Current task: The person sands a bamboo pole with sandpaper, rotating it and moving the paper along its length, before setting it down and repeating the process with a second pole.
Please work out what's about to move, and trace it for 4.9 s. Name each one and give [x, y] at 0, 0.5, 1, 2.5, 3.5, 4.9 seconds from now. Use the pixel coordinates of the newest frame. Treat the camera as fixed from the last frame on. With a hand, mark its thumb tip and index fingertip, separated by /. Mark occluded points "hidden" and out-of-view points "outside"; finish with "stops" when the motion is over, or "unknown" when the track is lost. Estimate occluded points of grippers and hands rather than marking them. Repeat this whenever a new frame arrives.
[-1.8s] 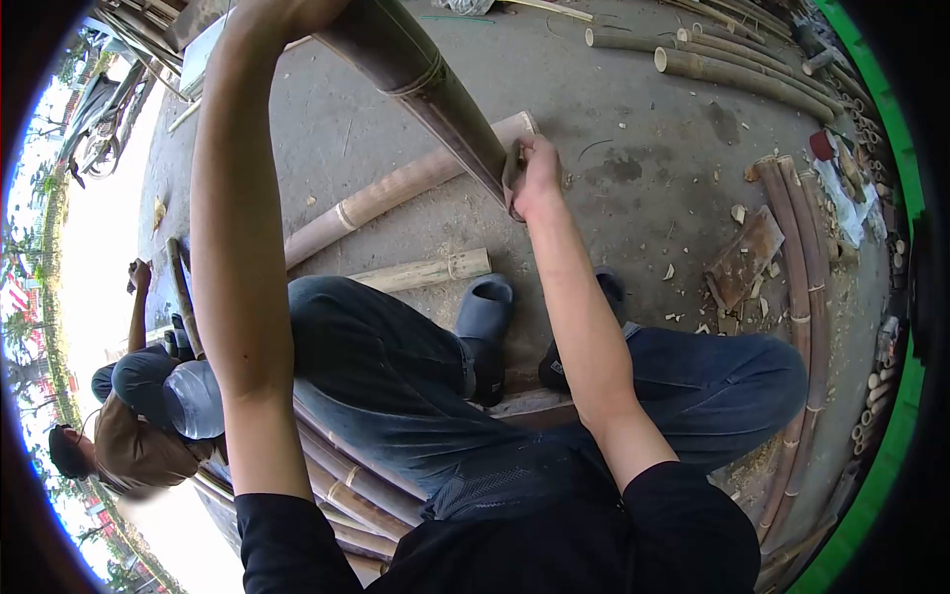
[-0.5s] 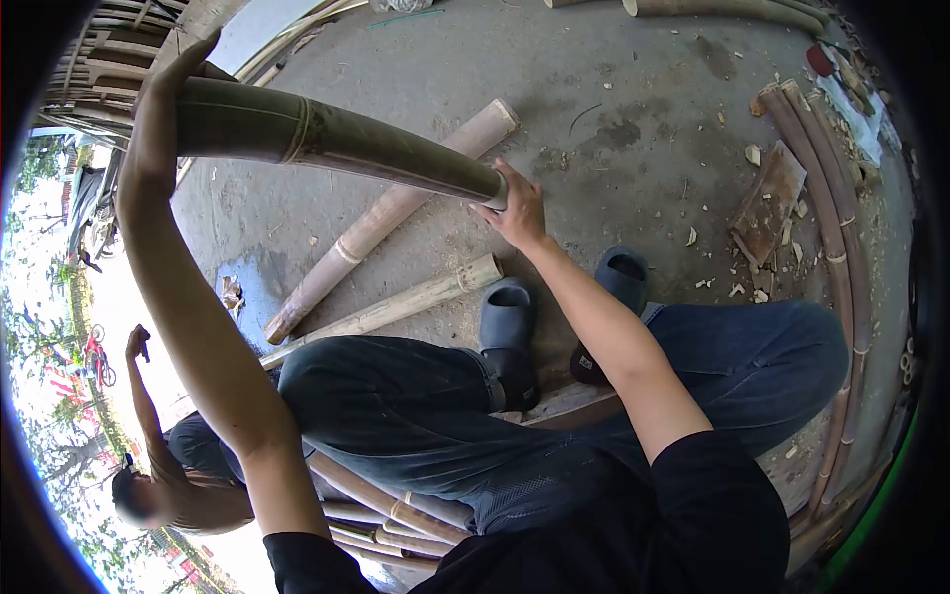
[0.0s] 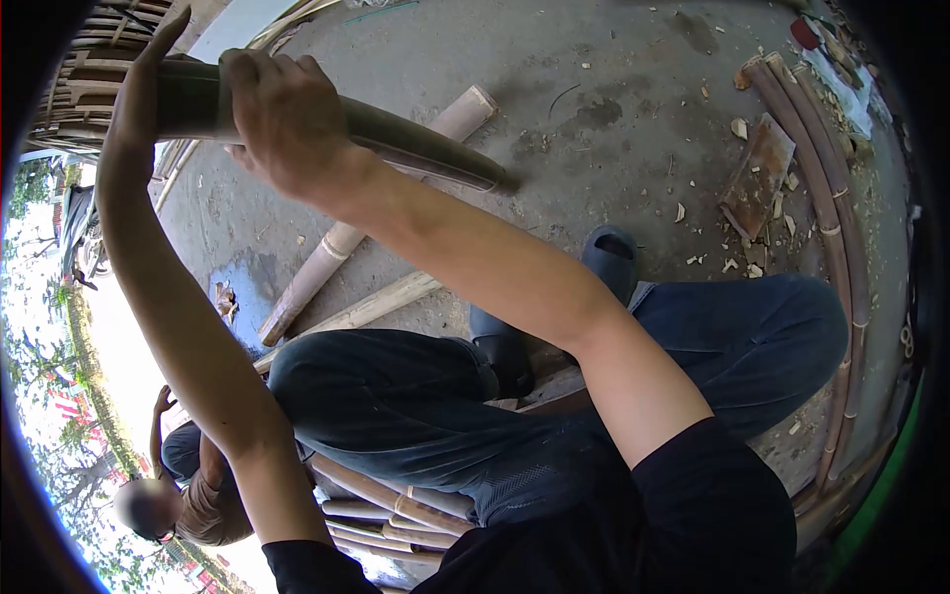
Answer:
thick brown bamboo pole: [383, 134] [335, 134] [354, 142] [225, 150] [377, 134] [431, 144]
reddish sandpaper sheet: [227, 101] [481, 170] [484, 181] [262, 135] [427, 147] [314, 114]
left hand: [175, 27]/[196, 57] [159, 55]/[186, 78] [222, 70]/[232, 63] [224, 73]/[244, 39] [194, 33]/[245, 26] [217, 139]/[220, 74]
right hand: [242, 144]/[245, 61] [464, 178]/[477, 143] [459, 197]/[470, 155] [248, 191]/[256, 47] [399, 162]/[415, 115] [272, 157]/[308, 40]

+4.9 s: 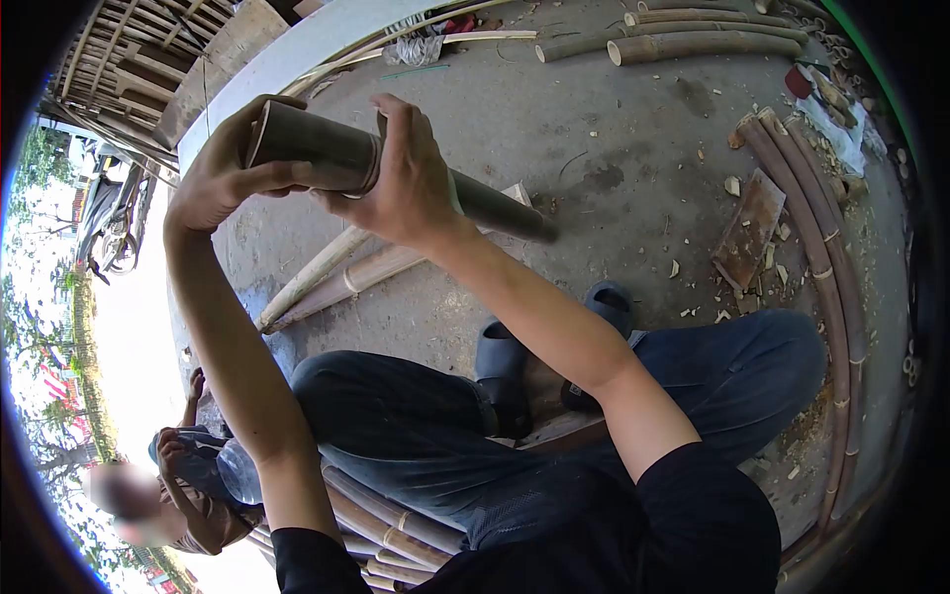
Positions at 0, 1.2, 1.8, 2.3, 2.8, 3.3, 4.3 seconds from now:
thick brown bamboo pole: [460, 195] [425, 170] [423, 174] [415, 177] [508, 188] [447, 162] [529, 151]
reddish sandpaper sheet: [373, 160] [350, 225] [523, 279] [517, 252] [571, 215] [578, 167] [515, 22]
left hand: [305, 163]/[302, 112] [299, 102]/[282, 160] [285, 111]/[277, 164] [243, 139]/[255, 144] [475, 266]/[445, 156] [490, 193]/[447, 162] [567, 166]/[493, 123]
right hand: [333, 188]/[375, 101] [350, 226]/[370, 124] [513, 248]/[550, 203] [537, 192]/[507, 203] [629, 115]/[588, 105] [552, 90]/[603, 55] [443, 52]/outside

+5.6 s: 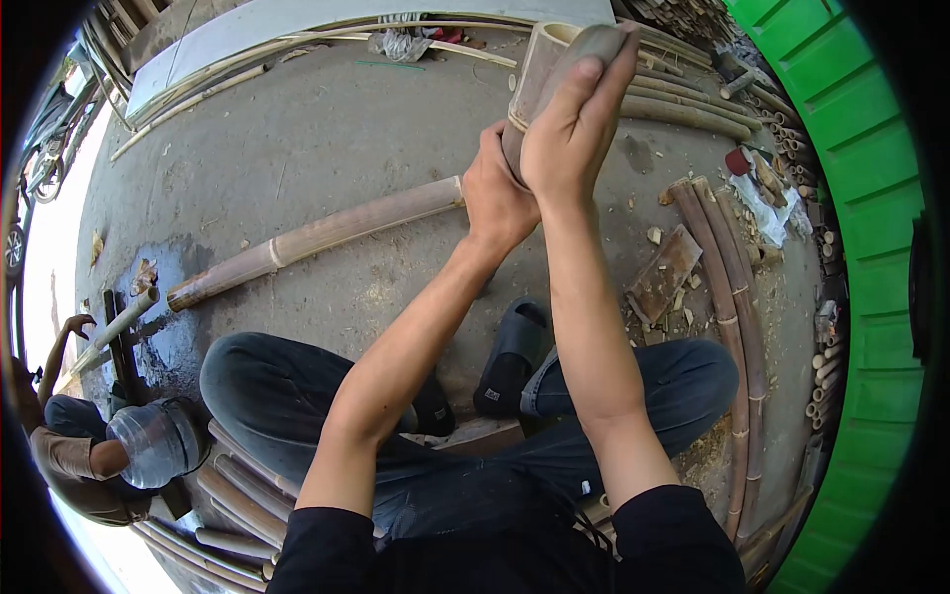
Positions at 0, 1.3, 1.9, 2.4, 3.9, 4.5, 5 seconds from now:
thick brown bamboo pole: [522, 141] [491, 146] [536, 152] [549, 158] [485, 154] [479, 174] [466, 170]
reddish sandpaper sheet: [582, 62] [533, 93] [603, 78] [612, 98] [520, 135] [544, 80] [517, 149]
left hand: [556, 169]/[506, 128] [533, 162]/[474, 119] [571, 179]/[518, 126] [556, 190]/[531, 142] [513, 193]/[486, 152] [503, 204]/[484, 156] [478, 201]/[483, 146]
right hand: [586, 62]/[637, 32] [522, 102]/[546, 71] [600, 94]/[585, 70] [641, 94]/[612, 71] [541, 127]/[549, 97] [588, 69]/[572, 35] [544, 125]/[501, 92]

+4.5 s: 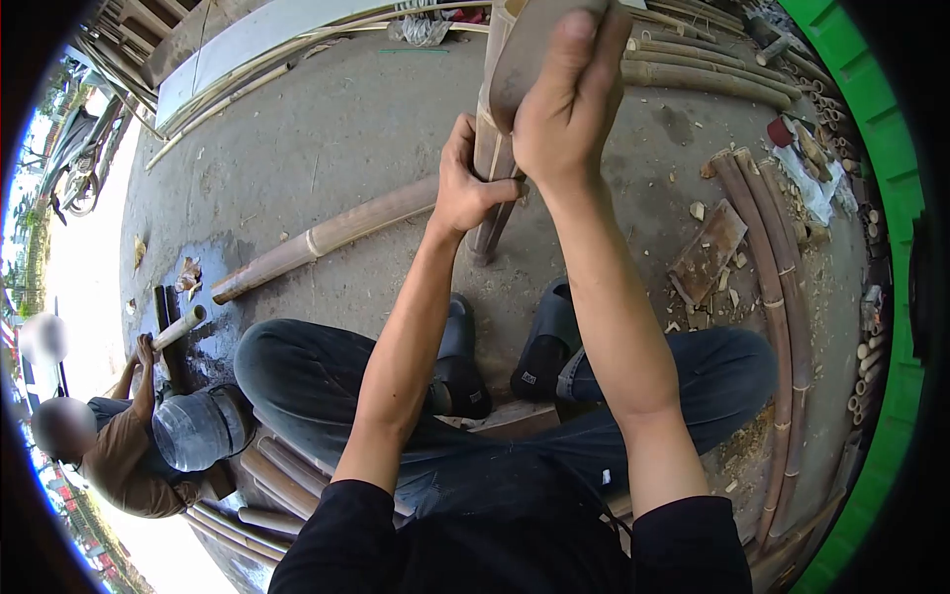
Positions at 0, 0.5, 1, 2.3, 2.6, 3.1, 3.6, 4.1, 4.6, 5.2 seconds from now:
thick brown bamboo pole: [493, 156] [476, 152] [483, 170] [519, 175] [528, 190] [545, 181] [554, 177] [553, 187] [583, 159] [578, 153]
reddish sandpaper sheet: [527, 52] [515, 129] [558, 32] [587, 10] [565, 7] [609, 46] [618, 35] [600, 174] [671, 32] outside
left hand: [519, 185]/[497, 137] [489, 184]/[493, 127] [516, 192]/[502, 151] [561, 196]/[523, 127] [562, 208]/[551, 176] [564, 209]/[558, 146] [567, 215]/[562, 141] [553, 238]/[571, 159] [593, 190]/[559, 157] [595, 186]/[550, 152]
right hand: [568, 32]/outside [538, 100]/[495, 70] [580, 66]/[492, 37] [606, 45]/[543, 40] outside/[534, 59] [599, 66]/[591, 38] [640, 10]/[557, 9] [676, 66]/[545, 69] [752, 15]/outside [696, 7]/outside

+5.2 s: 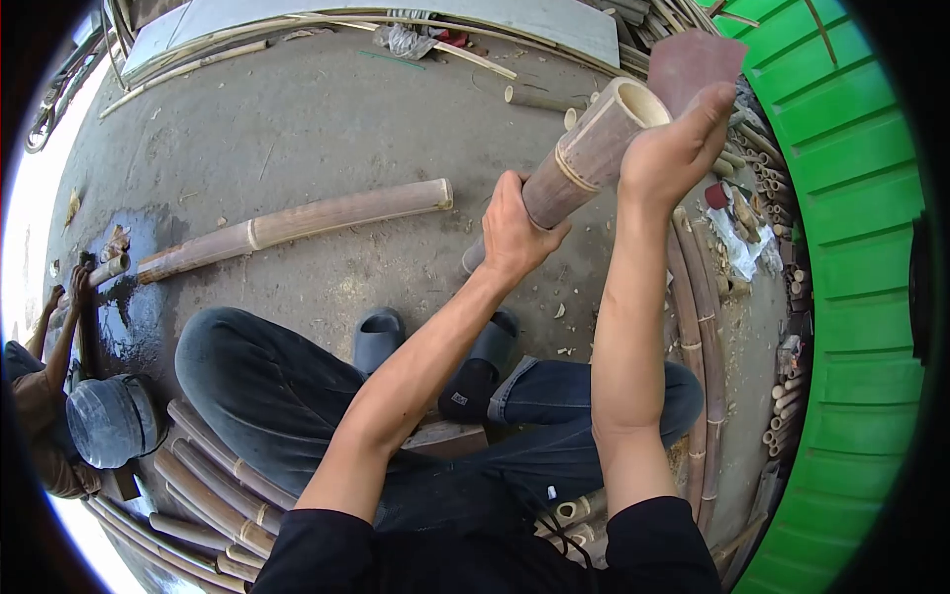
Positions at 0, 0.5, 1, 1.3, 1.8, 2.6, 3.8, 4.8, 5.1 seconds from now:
thick brown bamboo pole: [552, 193] [545, 186] [530, 183] [545, 197] [543, 202] [541, 205] [556, 186] [584, 171] [602, 168]
reddish sandpaper sheet: [692, 77] [680, 102] [661, 93] [652, 79] [639, 183] [686, 115] [646, 146] [535, 183] [548, 185]
left hand: [561, 225]/[528, 188] [563, 206]/[523, 176] [554, 202]/[516, 176] [559, 217]/[528, 187] [557, 224]/[531, 192] [551, 231]/[537, 190] [579, 201]/[561, 153] [630, 87]/[628, 79] [656, 101]/[648, 80]
right hand: [715, 110]/[697, 76] [671, 139]/[667, 97] [632, 130]/[657, 91] [666, 125]/[631, 103] [680, 157]/[642, 134] [664, 121]/[673, 80] [659, 119]/[616, 92] [563, 149]/[528, 139] [565, 152]/[541, 138]

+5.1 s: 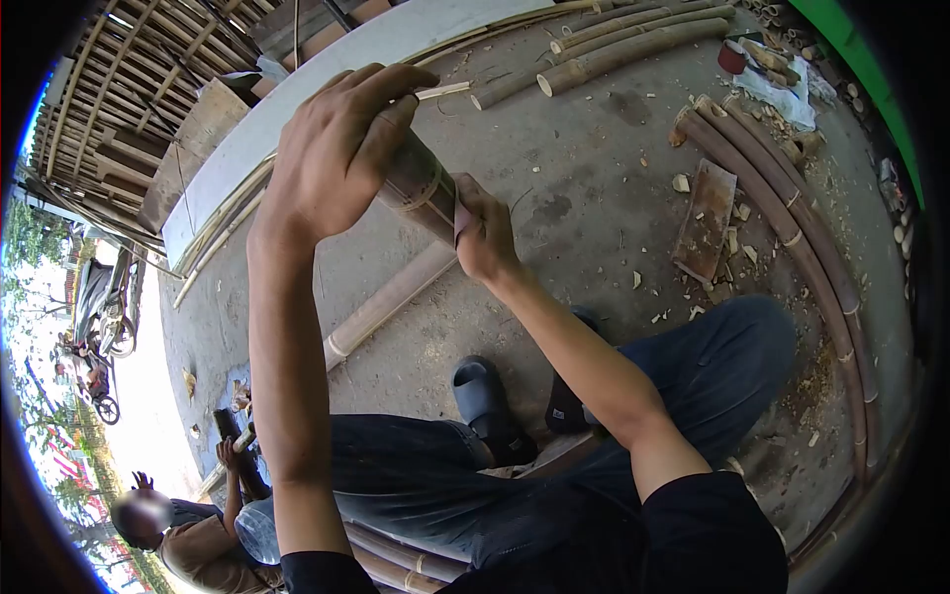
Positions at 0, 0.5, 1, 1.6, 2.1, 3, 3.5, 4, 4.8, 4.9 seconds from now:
thick brown bamboo pole: [433, 205] [419, 231] [409, 231] [428, 238] [473, 255] [388, 226] [356, 255] [358, 309] [367, 278] [369, 280]
reddish sandpaper sheet: [462, 220] [431, 220] [424, 196] [446, 192] [373, 187] [375, 221] [464, 253] [449, 292] [473, 259] [463, 274]
left hand: [415, 99]/[423, 69] [507, 144]/[494, 110] [408, 173]/[424, 134] [391, 185]/[429, 137] [357, 72]/[368, 74] [346, 166]/[350, 148] [245, 223]/[259, 231] [245, 327]/[246, 311] [236, 261]/[243, 257] [238, 272]/[241, 264]
right hand: [448, 183]/[430, 180] [448, 172]/[422, 166] [430, 169]/[403, 179] [447, 169]/[412, 176] [377, 216]/[391, 147] [348, 264]/[379, 181] [449, 271]/[456, 232] [446, 311]/[441, 266] [474, 262]/[486, 241] [466, 274]/[470, 247]

